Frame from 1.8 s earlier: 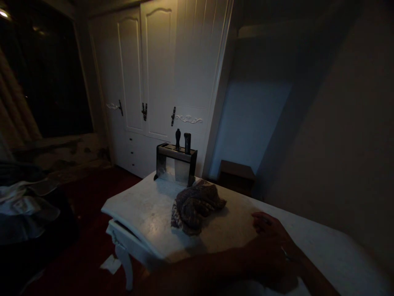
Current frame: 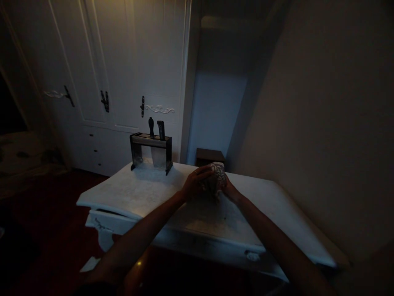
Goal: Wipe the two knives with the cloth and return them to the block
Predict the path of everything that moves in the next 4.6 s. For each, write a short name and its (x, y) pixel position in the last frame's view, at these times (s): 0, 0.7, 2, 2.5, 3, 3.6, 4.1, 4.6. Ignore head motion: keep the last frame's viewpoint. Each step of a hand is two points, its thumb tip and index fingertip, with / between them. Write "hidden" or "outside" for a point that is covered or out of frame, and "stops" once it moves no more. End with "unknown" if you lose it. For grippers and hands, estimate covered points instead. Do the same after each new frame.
patterned cloth: (215, 179) (223, 189) hidden hidden (253, 186) stops
black and clear knife block: (151, 153) (151, 153) (151, 153) (151, 153) (151, 153) (150, 153) (151, 153) (161, 156)
left hand: (206, 182)/(213, 172) (224, 194)/(214, 169) (212, 197)/(209, 187) (212, 199)/(209, 190) (185, 180)/(189, 173) (129, 147)/(125, 145) unknown
right hand: (217, 184)/(217, 170) (225, 178)/(220, 175) unknown

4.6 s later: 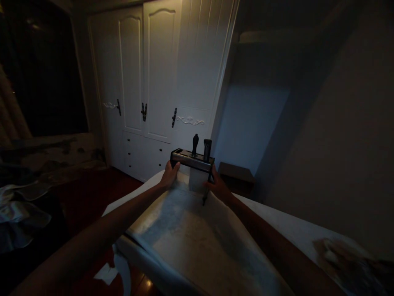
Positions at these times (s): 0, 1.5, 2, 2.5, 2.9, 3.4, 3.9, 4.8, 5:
patterned cloth: (351, 265) (351, 265) (310, 243) (271, 224) (280, 227) (286, 227) (288, 226) (279, 225) (277, 221)
black-handled cleaver: (202, 166) (196, 165) (202, 139) (247, 129) (283, 175) (274, 189) (270, 200) (262, 210) (252, 203)
black and clear knife block: (191, 173) (184, 169) stops
left hand: (179, 163)/(176, 160) (202, 147)/(196, 150) (208, 119)/(200, 121) (253, 91)/(241, 96) (275, 139)/(261, 141) (252, 172)/(242, 173) (250, 195)/(243, 191) (253, 229)/(250, 224) (250, 222)/(245, 219)

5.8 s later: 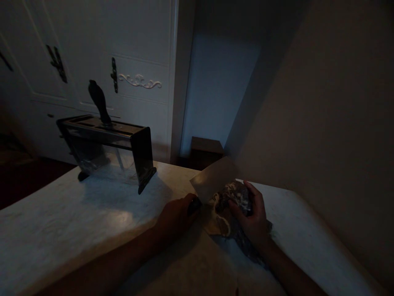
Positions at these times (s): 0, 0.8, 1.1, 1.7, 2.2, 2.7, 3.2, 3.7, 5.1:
patterned cloth: (231, 214) (231, 219) (229, 214) (226, 216) (225, 214) (227, 211) (231, 212) (225, 206) (235, 230)
black-handled cleaver: (211, 183) (223, 191) (214, 188) (214, 184) (211, 183) (205, 175) (204, 177) (233, 176) (203, 175)
left hand: (200, 210)/(198, 202) (206, 221)/(210, 211) (203, 215)/(204, 212) (198, 209)/(195, 216) (199, 204)/(193, 213) (195, 191)/(196, 206) (203, 203)/(199, 206) (205, 222)/(200, 220) (198, 200)/(194, 200)
right hand: (232, 201)/(244, 183) (232, 198)/(239, 184) (232, 196)/(240, 183) (227, 205)/(235, 189) (230, 200)/(238, 185) (236, 194)/(245, 183) (242, 203)/(256, 189) (207, 203)/(206, 181) (236, 207)/(224, 193)

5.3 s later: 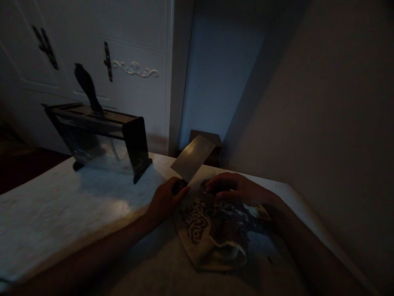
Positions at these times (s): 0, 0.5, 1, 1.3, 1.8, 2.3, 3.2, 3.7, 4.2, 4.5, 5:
patterned cloth: (219, 229) (219, 221) (218, 222) (219, 217) (214, 233) (216, 231) (220, 217) (221, 217) (222, 220) stops
black-handled cleaver: (191, 162) (196, 159) (196, 163) (195, 164) (214, 169) (214, 171) (202, 177) (202, 174) (210, 181) (211, 181) (207, 178)
left hand: (189, 187)/(183, 186) (190, 190)/(184, 187) (189, 191)/(185, 187) (189, 191)/(185, 187) (195, 205)/(192, 199) (194, 204)/(192, 201) (193, 199)/(193, 197) (193, 195)/(191, 194) (195, 202)/(193, 201) stops
right hand: (217, 198)/(207, 188) (229, 190)/(223, 169) (218, 174)/(223, 177) (230, 156)/(235, 160) (201, 178)/(196, 172) (200, 184)/(191, 167) (230, 164)/(227, 166) (233, 165)/(230, 167) (238, 163)/(236, 166) (240, 162)/(233, 162) (238, 162)/(233, 164)

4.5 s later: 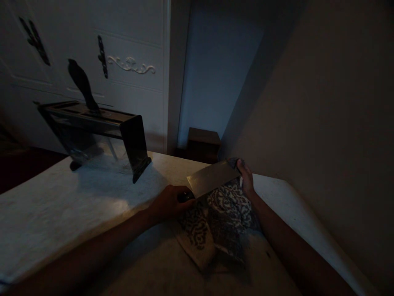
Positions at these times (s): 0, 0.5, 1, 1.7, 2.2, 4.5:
patterned cloth: (222, 218) (219, 217) (218, 217) (215, 215) (214, 230) hidden
black-handled cleaver: (211, 179) (206, 176) (204, 175) (201, 173) (203, 179) (200, 174)
left hand: (195, 200)/(193, 200) (195, 198)/(192, 198) (194, 196)/(192, 196) (193, 197)/(192, 193) (195, 200)/(191, 198) (194, 194)/(191, 192)
right hand: (239, 160)/(233, 160) (237, 160)/(232, 161) (238, 161)/(235, 163) (229, 152)/(228, 159) (195, 174)/(194, 174) unknown

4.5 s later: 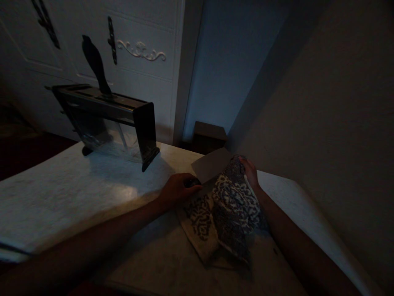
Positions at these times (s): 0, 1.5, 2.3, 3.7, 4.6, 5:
patterned cloth: hidden (213, 239) (215, 229) (220, 214) (219, 211) (217, 218)
black-handled cleaver: (209, 167) (210, 159) (211, 164) (213, 173) (205, 155) (202, 149)
left hand: (202, 186)/(199, 184) (200, 185)/(199, 181) (197, 187)/(198, 178) (200, 192)/(199, 189) (196, 180)/(192, 174) (197, 178)/(190, 172)

